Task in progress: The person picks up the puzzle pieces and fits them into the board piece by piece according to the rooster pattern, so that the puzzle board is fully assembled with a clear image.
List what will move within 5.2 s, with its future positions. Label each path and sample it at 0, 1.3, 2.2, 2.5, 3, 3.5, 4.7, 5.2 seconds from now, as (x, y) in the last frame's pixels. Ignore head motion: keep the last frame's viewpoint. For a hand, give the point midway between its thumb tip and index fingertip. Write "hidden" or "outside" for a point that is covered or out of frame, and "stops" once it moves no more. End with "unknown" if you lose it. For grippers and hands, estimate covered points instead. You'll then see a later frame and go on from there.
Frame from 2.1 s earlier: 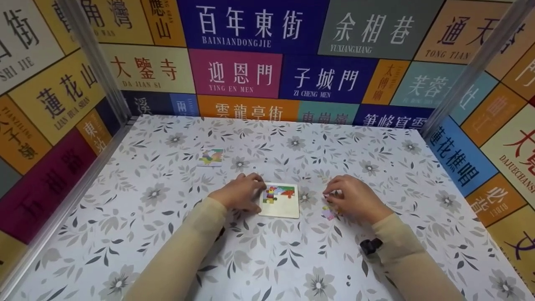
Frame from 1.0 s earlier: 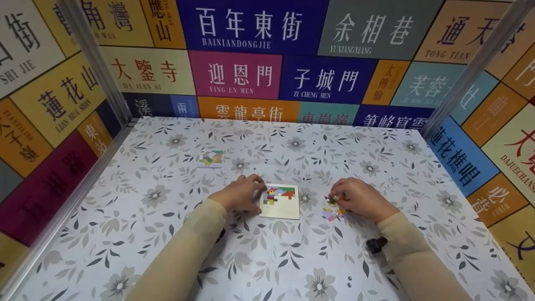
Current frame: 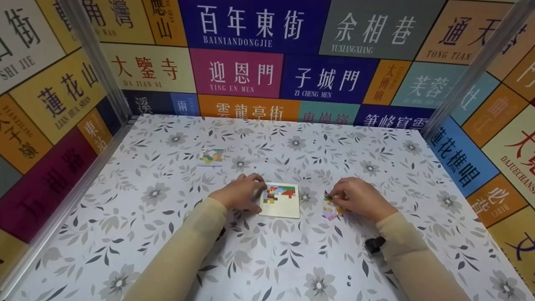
dark green puzzle piece: (329, 198) (302, 200) (289, 199) (284, 200) (280, 201) stops
right hand: (336, 194) (310, 196) (297, 197) (293, 198) (289, 197) (286, 196) (296, 196) (310, 195)

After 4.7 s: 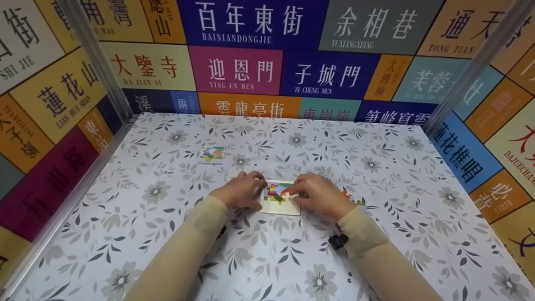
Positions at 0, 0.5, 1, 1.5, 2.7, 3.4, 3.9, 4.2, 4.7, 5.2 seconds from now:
orange puzzle piece: (347, 195) hidden hidden hidden (344, 194) (344, 195) (339, 192) (335, 192) (328, 192) (318, 193)
right hand: (296, 193) (311, 192) (322, 191) (333, 190) (351, 192) (350, 194) (347, 193) (344, 192) (336, 193) (328, 193)

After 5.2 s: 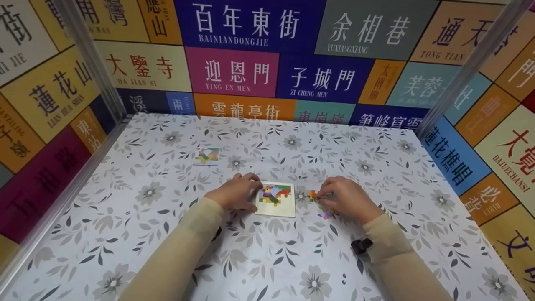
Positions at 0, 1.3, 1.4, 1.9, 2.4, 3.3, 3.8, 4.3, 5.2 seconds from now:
orange puzzle piece: (313, 195) (293, 195) (291, 196) (288, 197) stops
right hand: (322, 195) (303, 196) (302, 197) (299, 199) (292, 199) (293, 199) (292, 200) (289, 200) (315, 199)

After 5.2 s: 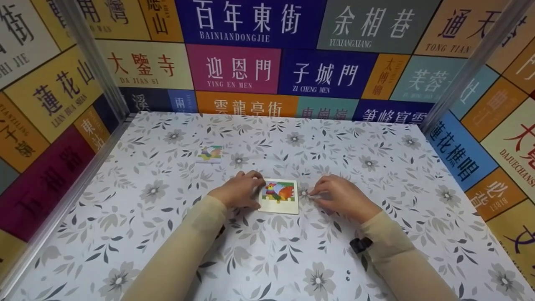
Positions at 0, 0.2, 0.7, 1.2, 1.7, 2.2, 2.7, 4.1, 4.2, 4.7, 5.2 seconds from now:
purple and pink puzzle piece: hidden hidden (328, 210) (328, 210) (328, 211) (329, 212) (327, 209) (306, 207) (303, 206) (288, 206) (275, 205)
right hand: (318, 195) (322, 197) (331, 199) (335, 202) (334, 206) (333, 207) (332, 206) (311, 205) (308, 205) (294, 206) (282, 205)

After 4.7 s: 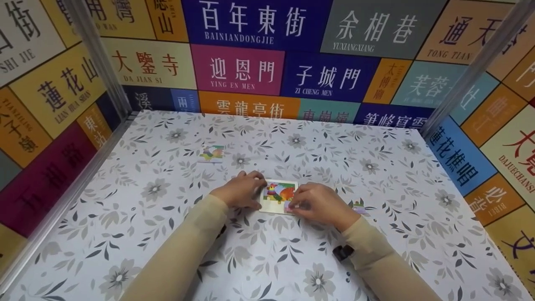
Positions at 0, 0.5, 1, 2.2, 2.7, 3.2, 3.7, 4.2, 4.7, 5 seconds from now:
purple and pink puzzle piece: (289, 207) (276, 206) (270, 204) stops
right hand: (296, 207) (283, 205) (277, 204) (275, 202) (287, 204) (306, 206) (317, 206) (327, 202) (337, 200) (341, 201)

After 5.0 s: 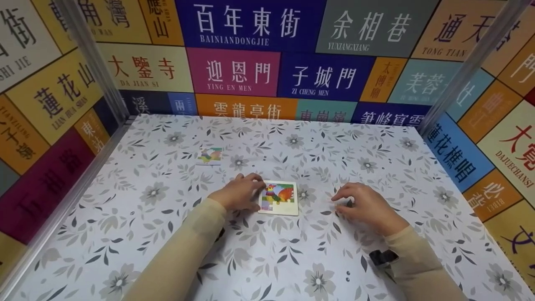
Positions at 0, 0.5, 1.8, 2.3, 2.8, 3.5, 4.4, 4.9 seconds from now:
yellow and lilac puzzle piece: hidden (340, 208) (334, 206) (326, 205) (317, 204) (302, 203) (284, 204) (276, 204)
right hand: (339, 201) (346, 206) (342, 206) (334, 205) (325, 205) (312, 205) (291, 207) (285, 206)

